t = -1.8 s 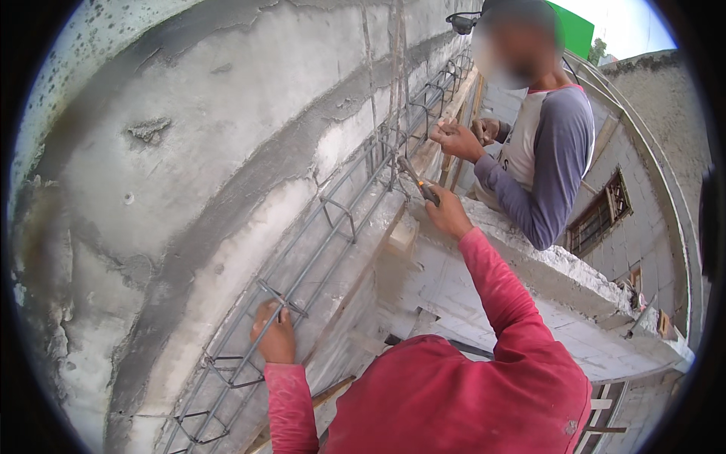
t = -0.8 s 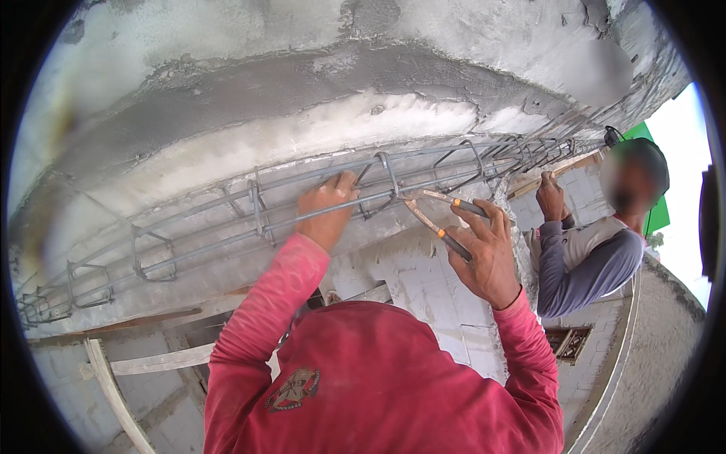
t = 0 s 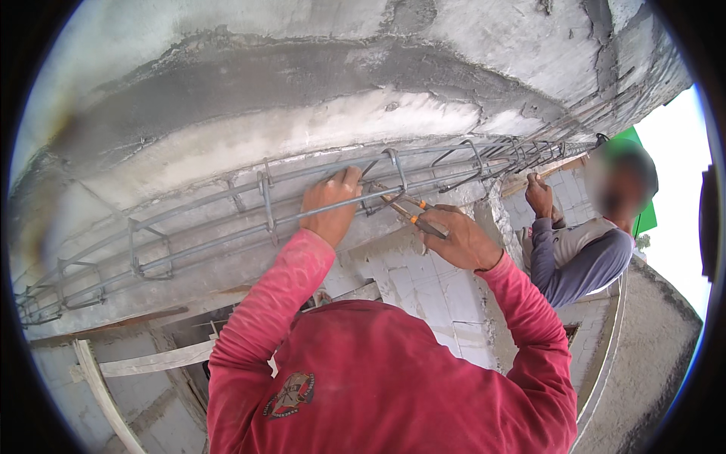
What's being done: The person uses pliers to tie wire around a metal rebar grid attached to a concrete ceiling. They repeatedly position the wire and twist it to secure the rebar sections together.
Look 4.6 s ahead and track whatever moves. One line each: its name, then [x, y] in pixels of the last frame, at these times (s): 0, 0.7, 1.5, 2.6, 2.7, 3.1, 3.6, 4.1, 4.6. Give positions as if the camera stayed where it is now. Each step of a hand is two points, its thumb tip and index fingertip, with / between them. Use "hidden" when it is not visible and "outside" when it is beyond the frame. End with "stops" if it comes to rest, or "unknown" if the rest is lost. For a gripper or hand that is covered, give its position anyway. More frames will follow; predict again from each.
thin piece of tie wire: [372, 188] [372, 190] [367, 187] [362, 184] stops
right hand: [426, 239]/[420, 221] [423, 229]/[423, 214] [430, 229]/[432, 228] [442, 234]/[436, 207] [445, 232]/[433, 204] [431, 236]/[418, 214] [424, 225]/[415, 198] [422, 237]/[424, 209] [419, 226]/[422, 231]

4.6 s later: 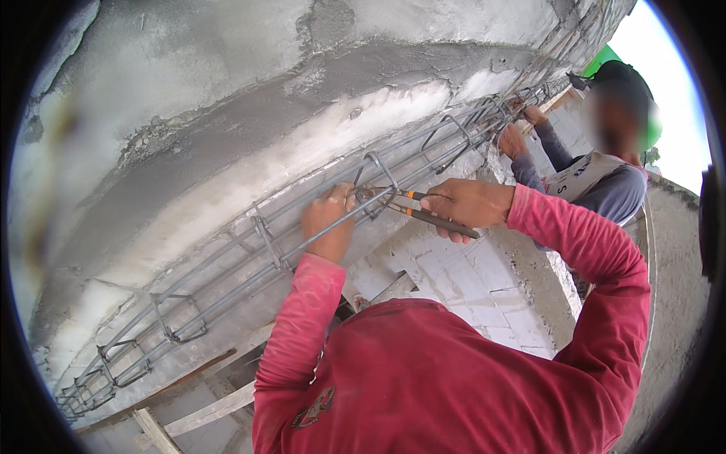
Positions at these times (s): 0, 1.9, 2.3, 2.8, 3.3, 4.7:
right hand: [424, 216]/[429, 219] [424, 202]/[446, 213] [435, 228]/[451, 220] [437, 211]/[447, 193] [436, 226]/[438, 207] [436, 222]/[431, 201]

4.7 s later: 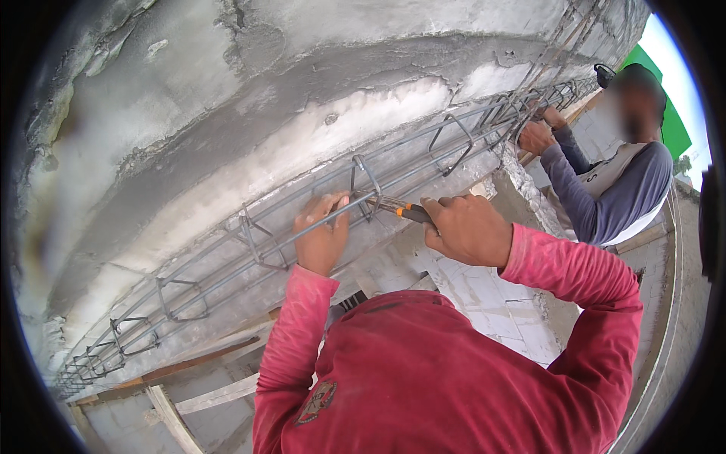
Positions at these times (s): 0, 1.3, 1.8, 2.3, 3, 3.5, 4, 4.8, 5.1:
pliers with black and orange handles: [404, 210] [493, 181] [484, 161] [475, 152] stops
thin piece of tie wire: [354, 201] [422, 230] [397, 257] [410, 243] [388, 262] [338, 282] [314, 272] [318, 229] hidden
left hand: [343, 201]/[342, 195] [422, 232]/[423, 232] [394, 255]/[395, 249] [407, 249]/[409, 240] [378, 267]/[381, 260] [329, 286]/[339, 278] [318, 280]/[331, 270] [251, 249]/[249, 241] [266, 255]/[254, 247]
right hand: [435, 227]/[432, 204] [486, 207]/[486, 190] [469, 186]/[484, 165] [451, 164]/[475, 136] [388, 252]/[383, 264] [343, 275]/[336, 292] [342, 286]/[337, 278] [329, 231]/[337, 230] [316, 227]/[324, 225]

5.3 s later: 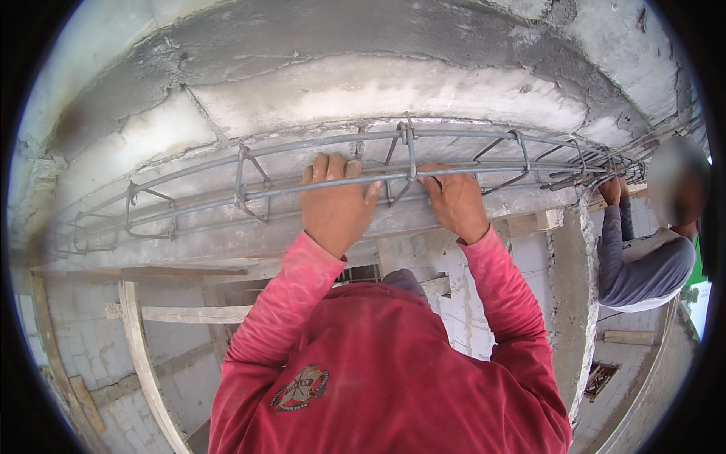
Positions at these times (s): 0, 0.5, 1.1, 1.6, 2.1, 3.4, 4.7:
left hand: [373, 183]/[359, 165] [364, 181]/[360, 165] [359, 174]/[351, 165] [362, 168]/[351, 172] [361, 170]/[348, 169] [355, 181]/[345, 164] [358, 184]/[357, 171]
right hand: [421, 176]/[421, 175] [423, 179]/[420, 176] [413, 178]/[416, 178] [411, 180]/[409, 175] [411, 182]/[410, 178] [411, 177]/[411, 175] [444, 185]/[450, 189]

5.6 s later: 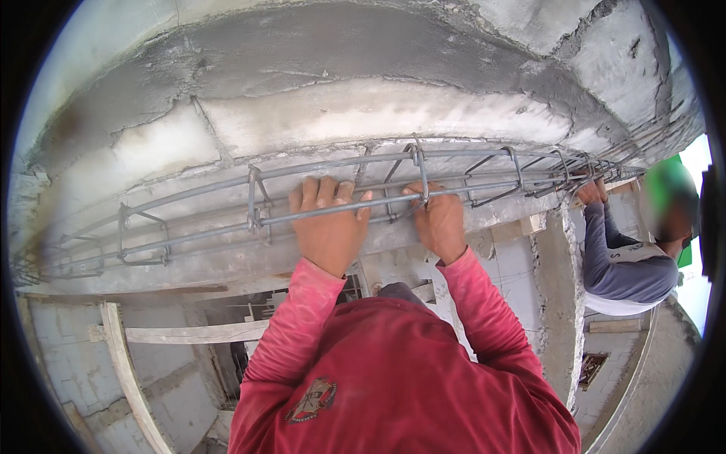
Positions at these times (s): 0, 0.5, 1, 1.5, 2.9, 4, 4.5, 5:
left hand: [362, 198]/[352, 189] [361, 190]/[355, 183] [348, 199]/[355, 177] [350, 193]/[348, 185] [369, 206]/[384, 191] [361, 198]/[366, 182] [373, 192]/[376, 182] [368, 192]/[373, 178]
right hand: [419, 202]/[410, 191] [406, 198]/[405, 196] [403, 196]/[401, 193] [399, 197]/[398, 192] [400, 210]/[400, 203] [388, 213]/[385, 201] [393, 186]/[399, 178] [398, 200]/[386, 191]

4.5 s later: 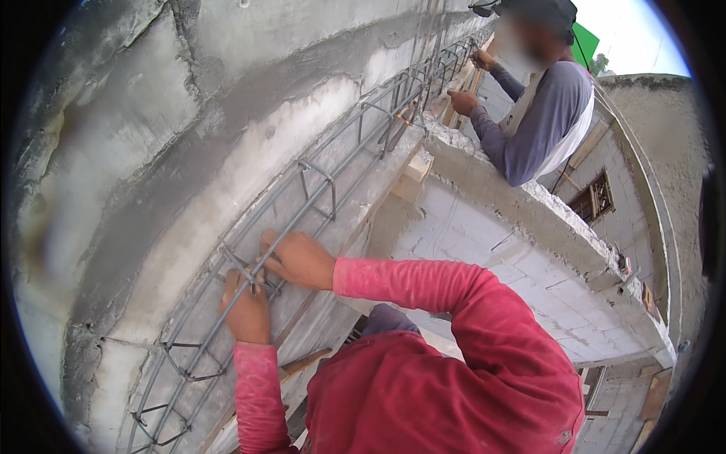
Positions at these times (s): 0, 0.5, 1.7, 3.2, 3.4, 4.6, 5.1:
pliers with black and orange handles: [400, 123] [400, 123] [395, 122] [315, 261] [312, 260] [314, 262] [311, 254]
right hand: [265, 263]/[266, 252] [278, 269]/[263, 271] [387, 123]/[406, 120] [359, 267]/[338, 257] [355, 267]/[334, 258] [343, 267]/[344, 246] [365, 240]/[320, 221]

